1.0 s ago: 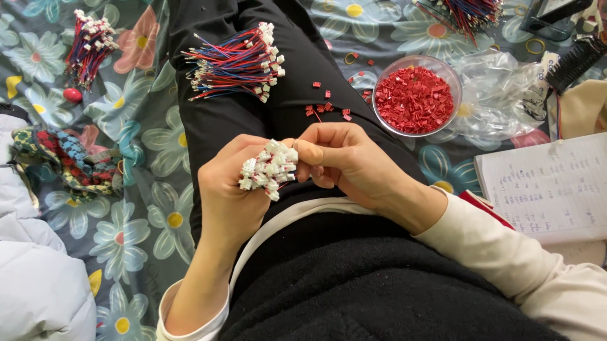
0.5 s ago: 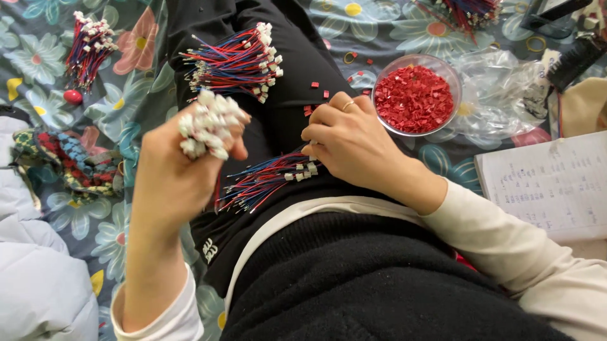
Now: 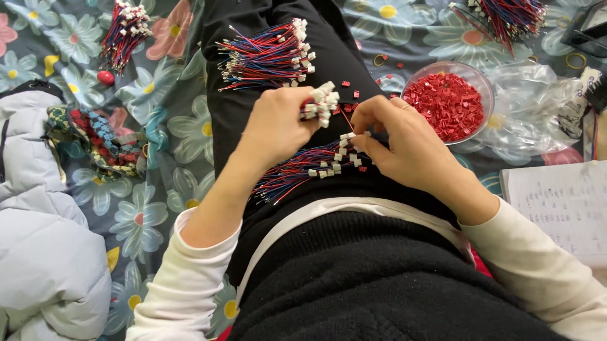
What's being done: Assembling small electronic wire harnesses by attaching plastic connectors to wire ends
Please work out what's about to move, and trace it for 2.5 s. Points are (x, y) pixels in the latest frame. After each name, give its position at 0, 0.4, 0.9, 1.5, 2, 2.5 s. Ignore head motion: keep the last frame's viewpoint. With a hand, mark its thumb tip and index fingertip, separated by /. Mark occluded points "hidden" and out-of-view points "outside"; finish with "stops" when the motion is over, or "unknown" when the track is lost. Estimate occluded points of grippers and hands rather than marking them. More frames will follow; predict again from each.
bunch of wires with white connectors: (320, 104) (341, 103) (320, 100) (298, 101) (327, 135) (326, 143)
single red and blue wire harness with white connector: hidden (365, 156) (366, 157) (430, 120) (364, 138) hidden
left hand: (316, 121)/(318, 115) (332, 117)/(327, 107) (329, 119)/(329, 119) (330, 129)/(330, 109) (350, 151)/(349, 128) (335, 154)/(344, 126)
right hand: (356, 140)/(360, 131) (363, 136)/(356, 129) (371, 162)/(381, 162) (453, 121)/(462, 101) (372, 140)/(376, 129) (365, 141)/(368, 122)

